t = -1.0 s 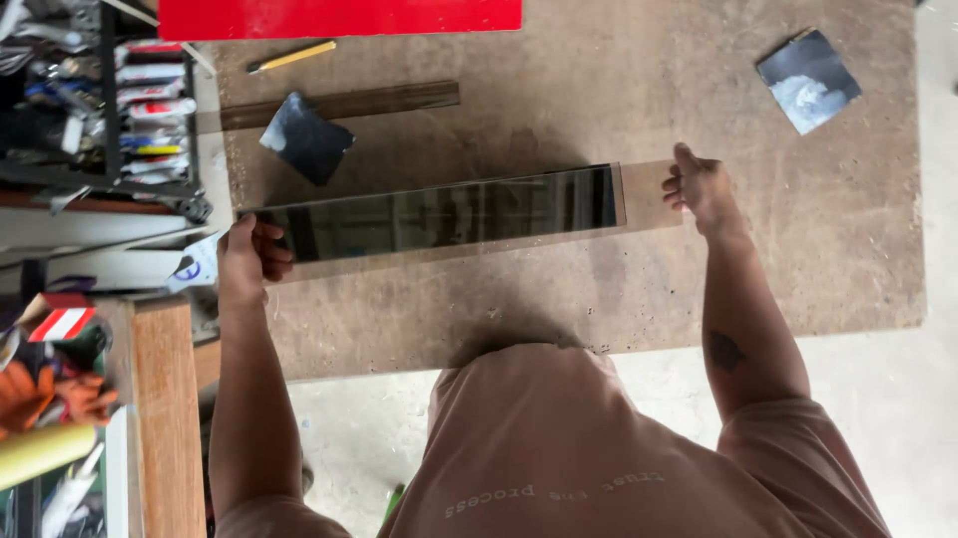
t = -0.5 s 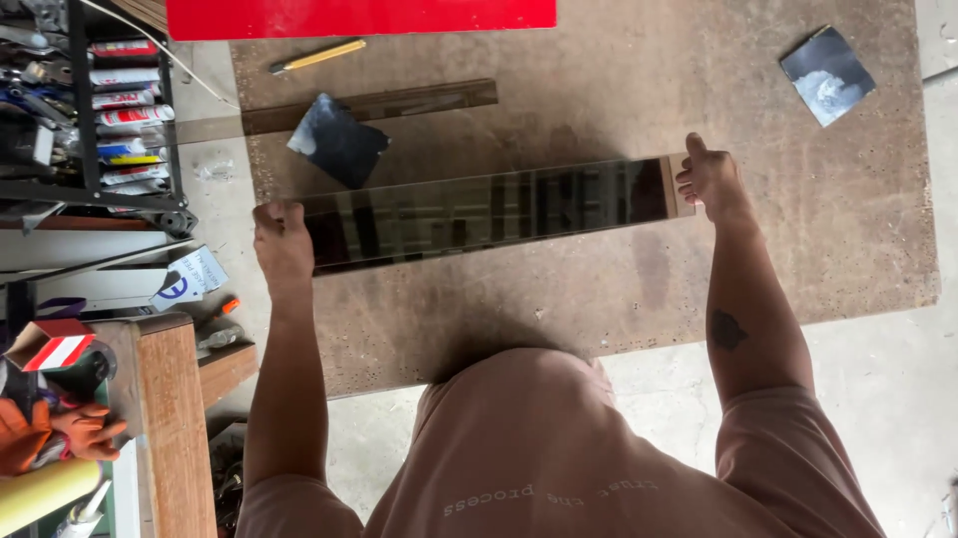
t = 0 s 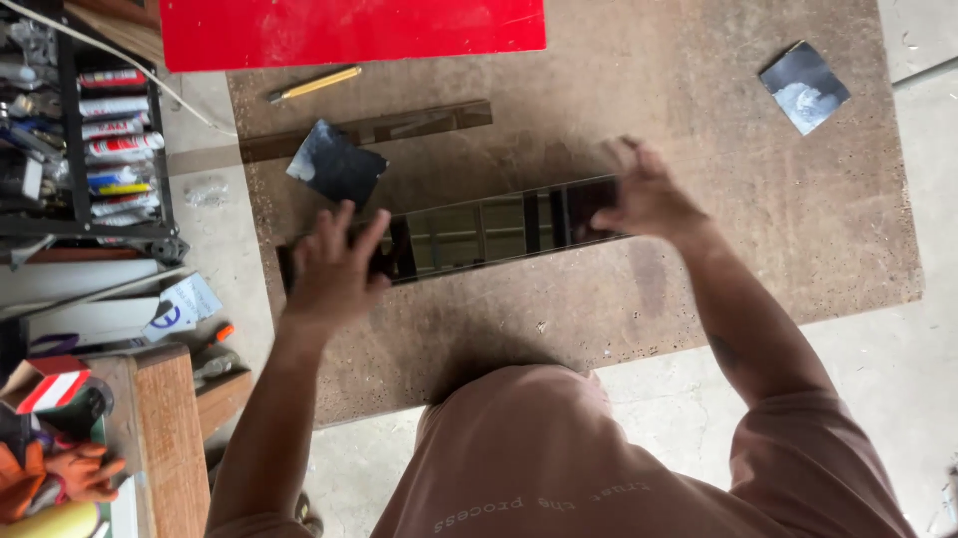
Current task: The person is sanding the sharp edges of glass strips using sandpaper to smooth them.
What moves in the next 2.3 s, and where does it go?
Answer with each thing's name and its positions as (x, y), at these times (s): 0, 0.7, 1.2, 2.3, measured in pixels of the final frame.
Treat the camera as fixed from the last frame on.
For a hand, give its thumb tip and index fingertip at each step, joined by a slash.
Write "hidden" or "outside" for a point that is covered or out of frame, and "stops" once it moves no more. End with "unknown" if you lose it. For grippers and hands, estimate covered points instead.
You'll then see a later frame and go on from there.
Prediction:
left hand: (372, 281)/(379, 214) (306, 245)/(272, 211) (282, 229)/(271, 236) (345, 291)/(374, 224)
right hand: (596, 219)/(605, 148) (611, 208)/(648, 148) (650, 164)/(642, 193) (616, 242)/(580, 175)

